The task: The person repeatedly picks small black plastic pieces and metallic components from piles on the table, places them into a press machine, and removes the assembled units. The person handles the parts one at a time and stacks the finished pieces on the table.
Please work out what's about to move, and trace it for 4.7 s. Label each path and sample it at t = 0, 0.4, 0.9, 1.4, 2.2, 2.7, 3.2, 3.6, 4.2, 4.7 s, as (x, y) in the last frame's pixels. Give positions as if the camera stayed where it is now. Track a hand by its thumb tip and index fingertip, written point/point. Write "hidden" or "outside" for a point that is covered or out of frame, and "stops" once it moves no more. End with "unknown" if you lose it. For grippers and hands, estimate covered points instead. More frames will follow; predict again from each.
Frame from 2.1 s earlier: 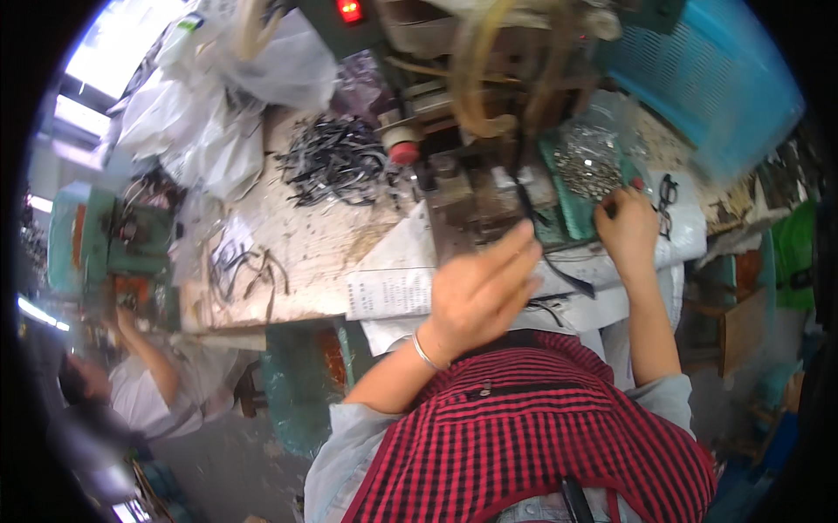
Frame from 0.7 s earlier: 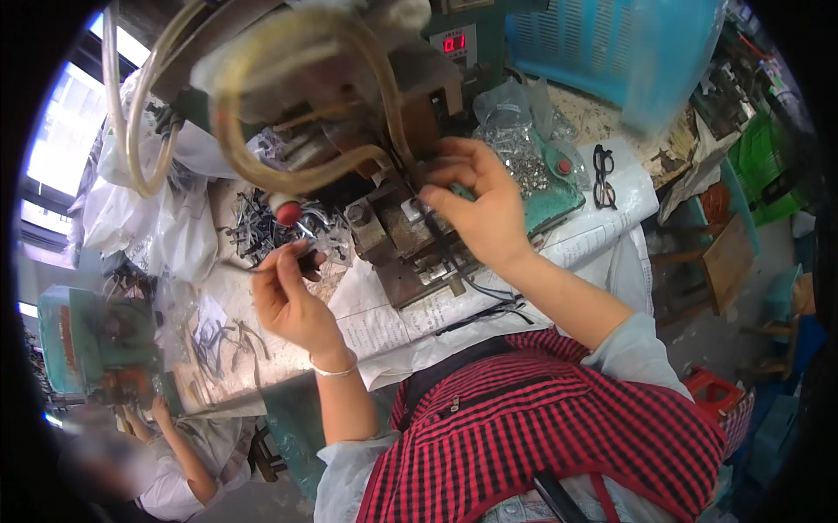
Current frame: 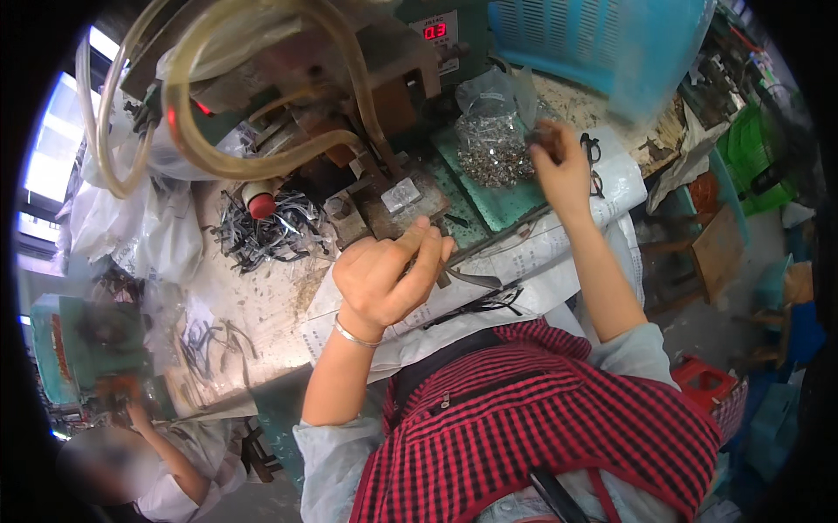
black eyeglass temple arm: hidden hidden hidden (290, 247) (334, 269) (242, 275) (230, 216) (254, 329) (290, 279) (286, 254)
left hand: (434, 232)/(441, 231) (418, 282)/(415, 269) (272, 210)/(267, 222) (289, 239)/(289, 242) (346, 260)/(329, 250) (242, 262)/(232, 246) (250, 201)/(247, 192) (257, 315)/(254, 307) (292, 274)/(294, 271) (285, 249)/(285, 249)
right hand: (529, 147)/(533, 126) (514, 185)/(521, 184) (520, 171)/(518, 164) (453, 169)/(449, 151) (409, 193)/(409, 138) (428, 153)/(425, 142) (388, 160)/(406, 143) (427, 128)/(428, 127) (476, 150)/(467, 143) (414, 182)/(419, 156)

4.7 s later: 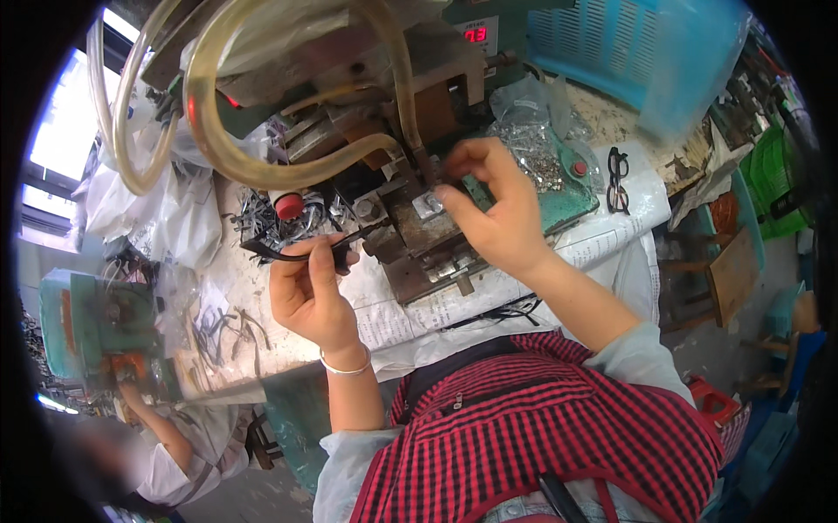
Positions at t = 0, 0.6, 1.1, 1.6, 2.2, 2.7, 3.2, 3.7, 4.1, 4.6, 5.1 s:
black eyeglass temple arm: (314, 254) (448, 272) (466, 268) (476, 269) (476, 269) (476, 269) hidden hidden hidden hidden hidden
translucent gray eyeglass temple arm: hidden hidden hidden hidden hidden (280, 252) (284, 210) (465, 268) stops
left hand: (313, 248)/(313, 248) (434, 258)/(437, 257) (470, 255)/(469, 253) (429, 319)/(430, 315) (305, 235)/(305, 225) (286, 246)/(285, 243) (308, 199)/(297, 191) (474, 263)/(470, 256) (485, 266)/(480, 258) (443, 313)/(433, 297) (329, 258)/(320, 266)
right hand: (448, 190)/(455, 164) (465, 210)/(456, 151) (559, 179)/(554, 171) (539, 195)/(543, 192) (544, 201)/(545, 193) (571, 189)/(569, 179) (431, 200)/(443, 146) (548, 202)/(537, 188) (579, 149)/(571, 132) (546, 203)/(550, 199) (543, 183)/(541, 173)

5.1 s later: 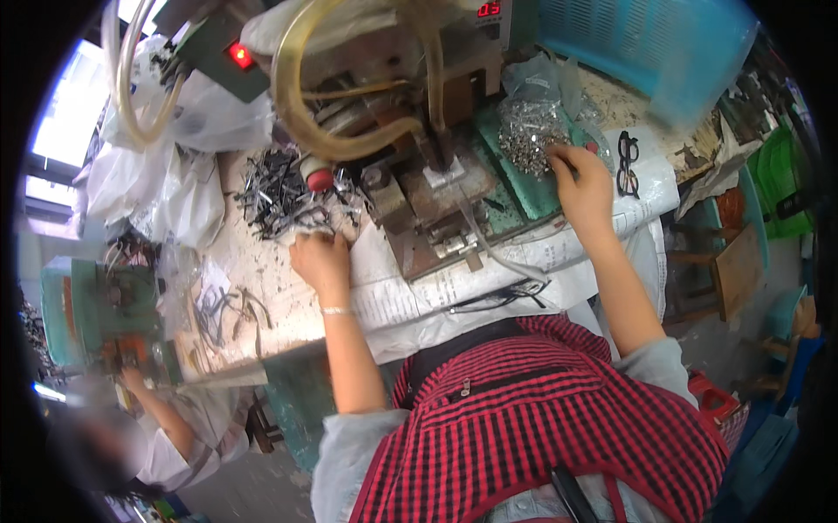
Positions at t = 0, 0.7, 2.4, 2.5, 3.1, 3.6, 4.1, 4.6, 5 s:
black eyeglass temple arm: hidden (326, 229) (484, 238) (484, 238) (484, 238) hidden hidden hidden hidden
clear eyeglass temple arm: hidden hidden hidden hidden (323, 225) (473, 269) (495, 243) stops
left hand: (334, 232)/(324, 240) (319, 227)/(326, 225) (299, 243)/(301, 239) (304, 244)/(290, 228) (309, 223)/(329, 222) (467, 236)/(467, 230) (481, 213)/(485, 213) (319, 288)/(314, 280) (301, 224)/(305, 217)
right hand: (557, 161)/(555, 150) (463, 156)/(473, 114) (556, 160)/(553, 152) (608, 190)/(607, 179) (462, 157)/(474, 114) (490, 191)/(480, 130) (561, 171)/(563, 163) (565, 171)/(569, 165) (573, 169)/(572, 161)

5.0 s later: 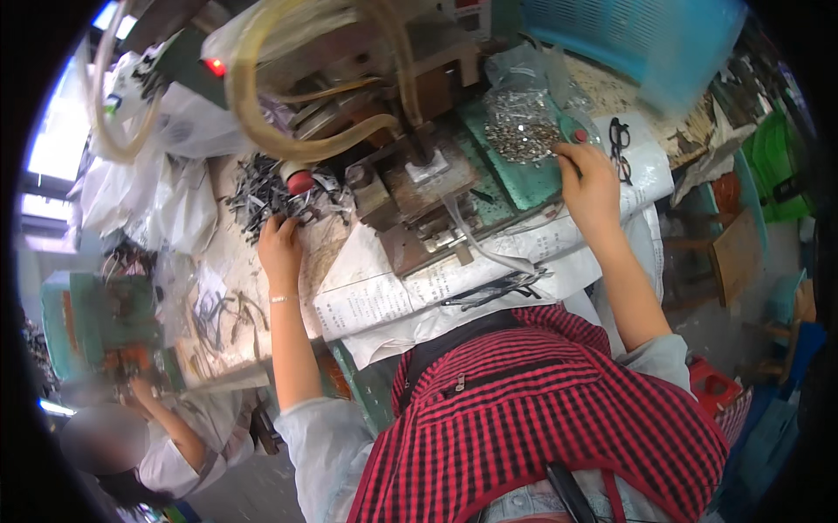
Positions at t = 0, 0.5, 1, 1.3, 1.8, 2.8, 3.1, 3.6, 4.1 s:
black eyeglass temple arm: hidden (313, 203) (331, 226) (466, 233) (474, 235) (468, 230) (468, 230) hidden hidden
clear eyeglass temple arm: hidden hidden hidden hidden hidden hidden (308, 231) (393, 230) (476, 235)
left hand: (292, 228)/(296, 220) (316, 199)/(320, 199) (319, 251)/(301, 245) (464, 214)/(470, 213) (462, 236)/(468, 217) (314, 226)/(314, 217) (306, 232)/(310, 232) (393, 232)/(397, 234) (471, 212)/(470, 211)
right hand: (562, 158)/(560, 151) (456, 137)/(454, 111) (433, 182)/(442, 112) (514, 113)/(510, 80) (542, 165)/(550, 164) (548, 173)/(542, 159) (442, 153)/(456, 118) (491, 181)/(477, 129) (558, 146)/(556, 136)

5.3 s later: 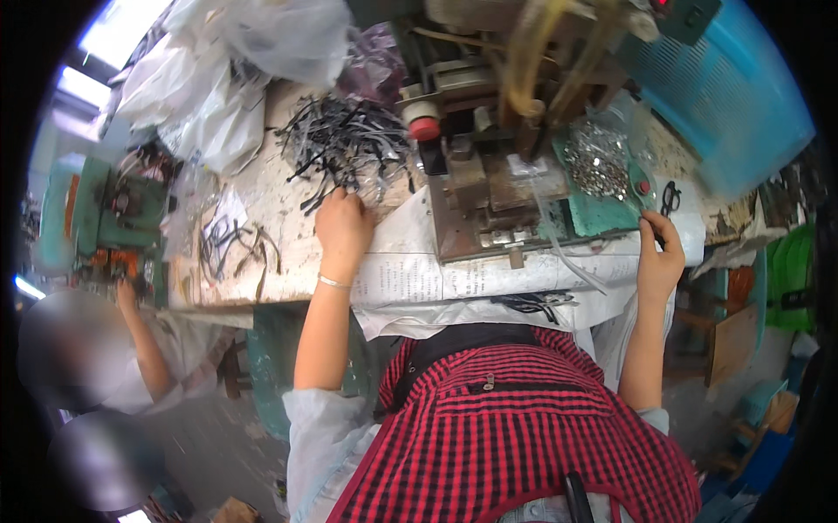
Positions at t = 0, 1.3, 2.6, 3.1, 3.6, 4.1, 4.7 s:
clear eyeglass temple arm: hidden (366, 142) (349, 234) (363, 162) (365, 117) (366, 121) (353, 113)
left hand: (367, 210)/(360, 210) (397, 126)/(400, 114) (383, 216)/(390, 204) (377, 132)/(381, 131) (391, 103)/(390, 104) (395, 104)/(394, 109) (348, 95)/(370, 92)
right hand: (645, 223)/(647, 214) (594, 145)/(595, 130) (608, 188)/(604, 180) (517, 162)/(547, 123) (516, 161)/(544, 116) (521, 162)/(547, 112) (524, 160)/(541, 113)

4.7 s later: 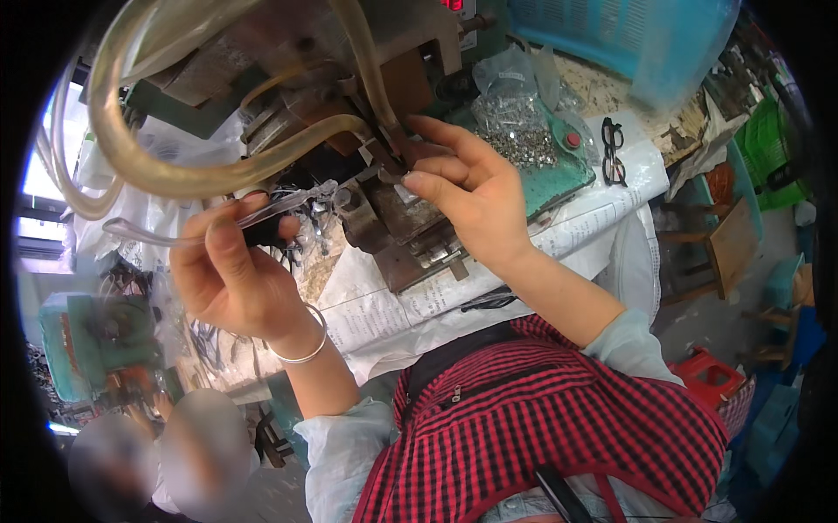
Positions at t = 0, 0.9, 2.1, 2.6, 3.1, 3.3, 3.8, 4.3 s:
clear eyeglass temple arm: (229, 226) (458, 254) (460, 257) (460, 257) hidden hidden hidden hidden
black eyeglass temple arm: hidden hidden (292, 271) (263, 248) (237, 217) (438, 252) (457, 251) (502, 238)
left hand: (206, 229)/(226, 210) (459, 229)/(458, 227) (279, 262)/(293, 255) (250, 249)/(259, 243) (246, 206)/(246, 203) (448, 251)/(443, 245) (447, 243)/(457, 236) (245, 316)/(239, 312)
right hand: (409, 184)/(415, 125) (547, 173)/(543, 165) (534, 172)/(528, 164) (509, 135)/(501, 123) (411, 193)/(424, 124) (457, 187)/(443, 119) (534, 175)/(544, 173) (545, 161)/(543, 152)

